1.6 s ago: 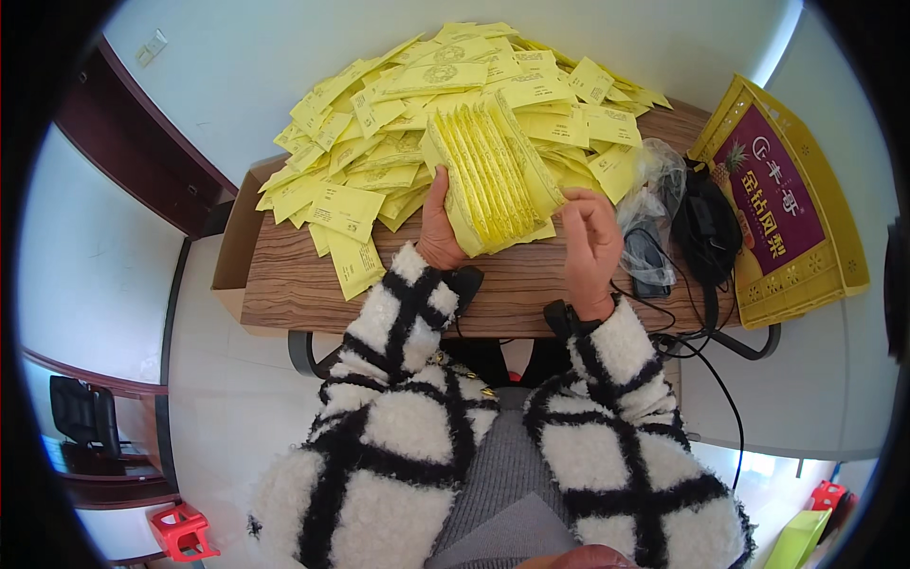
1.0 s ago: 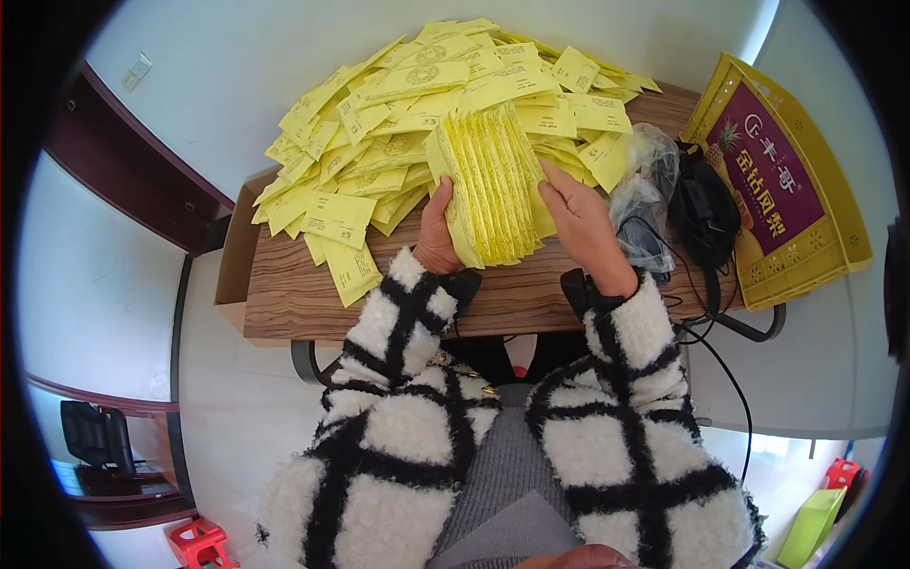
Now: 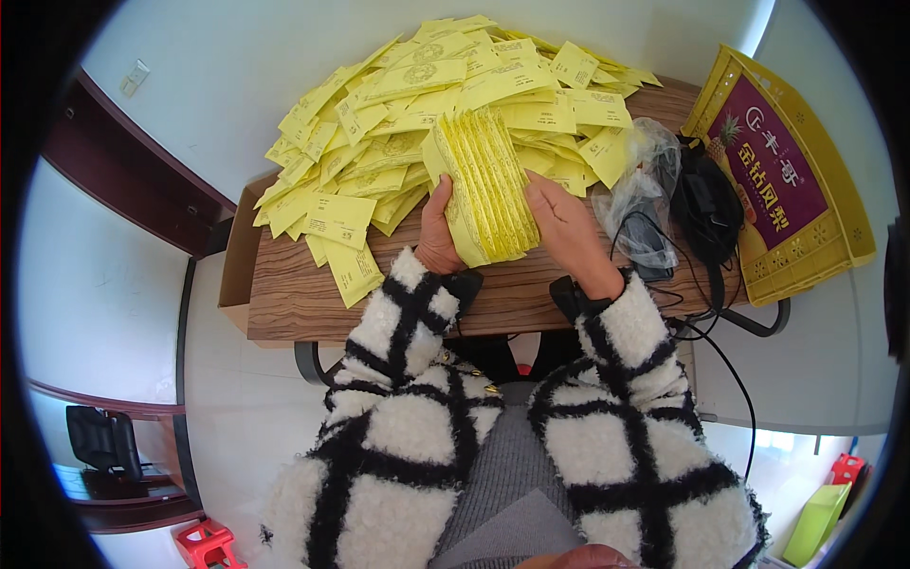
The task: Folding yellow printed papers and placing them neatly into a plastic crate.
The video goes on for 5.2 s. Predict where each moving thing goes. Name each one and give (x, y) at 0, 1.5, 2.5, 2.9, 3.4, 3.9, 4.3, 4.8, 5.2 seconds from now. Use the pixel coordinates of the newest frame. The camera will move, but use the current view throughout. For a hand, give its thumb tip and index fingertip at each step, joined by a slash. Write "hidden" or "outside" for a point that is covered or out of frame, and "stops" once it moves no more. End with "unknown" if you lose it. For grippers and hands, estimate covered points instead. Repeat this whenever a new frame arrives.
stack of folded yellow papers: (483, 186) (483, 190) (535, 210) (532, 234) (521, 239) (488, 252) (481, 265) (513, 244) (533, 232)
left hand: (435, 172)/(483, 163) (440, 175)/(485, 168) (535, 242)/(506, 161) (520, 261)/(524, 203) (512, 265)/(514, 208) (490, 271)/(488, 224) (484, 282)/(484, 238) (504, 266)/(506, 220) (523, 254)/(525, 208)
right hand: (531, 185)/(519, 171) (529, 194)/(516, 180) (613, 186)/(591, 172) (571, 197)/(558, 185) (555, 203)/(547, 193) (500, 234)/(506, 209) (493, 246)/(500, 221) (518, 229)/(528, 209) (554, 215)/(563, 192)

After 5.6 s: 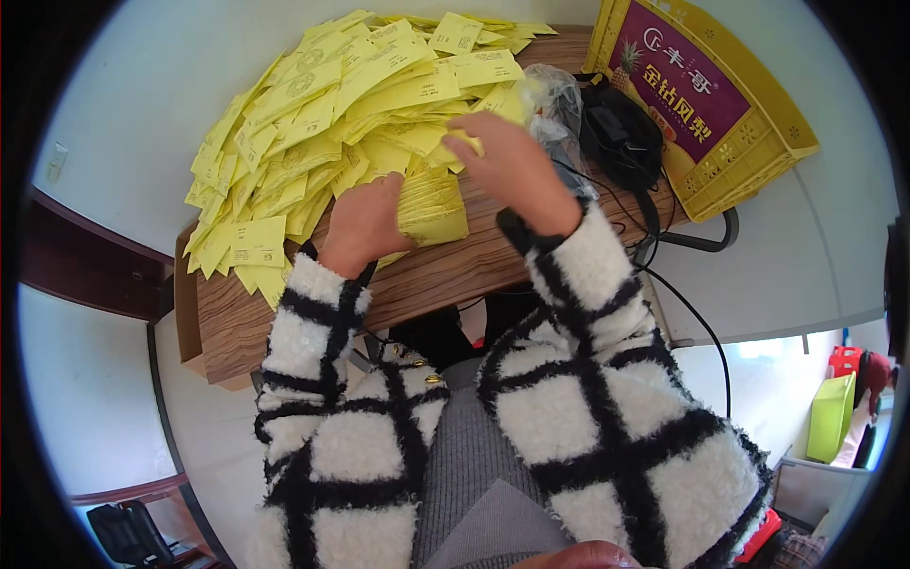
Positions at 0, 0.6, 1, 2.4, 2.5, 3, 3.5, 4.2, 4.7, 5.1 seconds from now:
stack of folded yellow papers: (415, 208) (348, 156) (347, 158) (348, 162) (345, 161) (345, 160) (348, 158) (345, 158) (338, 161) (322, 169)
thin rubber band: hidden hidden hidden hidden hidden hidden hidden hidden (460, 65) (380, 140)
left hand: (409, 240)/(391, 195) (347, 164)/(354, 142) (344, 166)/(351, 146) (342, 170)/(352, 148) (340, 169)/(349, 147) (342, 168)/(349, 146) (342, 168)/(351, 146) (340, 168)/(348, 147) (325, 176)/(341, 150) (298, 187)/(330, 157)
right hand: (452, 138)/(460, 130) (537, 111)/(530, 109) (535, 109)/(526, 103) (527, 114)/(531, 112) (527, 111)/(533, 110) (524, 103)/(527, 104) (522, 120)/(526, 116) (530, 82)/(535, 83) (471, 77)/(477, 79) (373, 143)/(378, 146)

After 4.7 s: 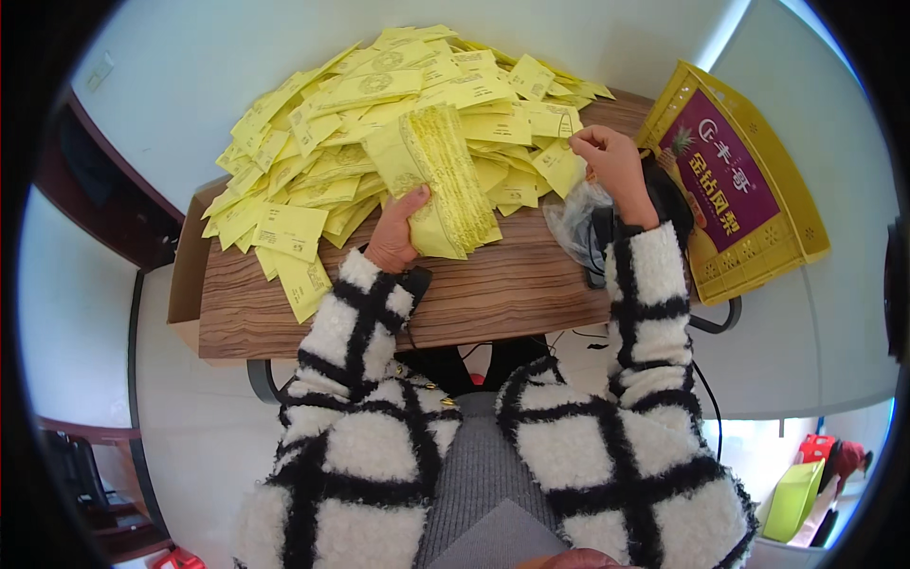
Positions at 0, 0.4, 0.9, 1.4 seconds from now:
stack of folded yellow papers: (438, 179) (425, 182) (421, 185) (402, 217)
thin rubber band: (566, 127) (487, 174) (478, 186) hidden
left hand: (426, 189)/(440, 168) (399, 191)/(433, 172) (392, 192)/(431, 174) (382, 250)/(406, 229)
right hand: (574, 142)/(575, 144) (482, 176)/(482, 179) (493, 161)/(481, 166) (454, 184)/(445, 151)

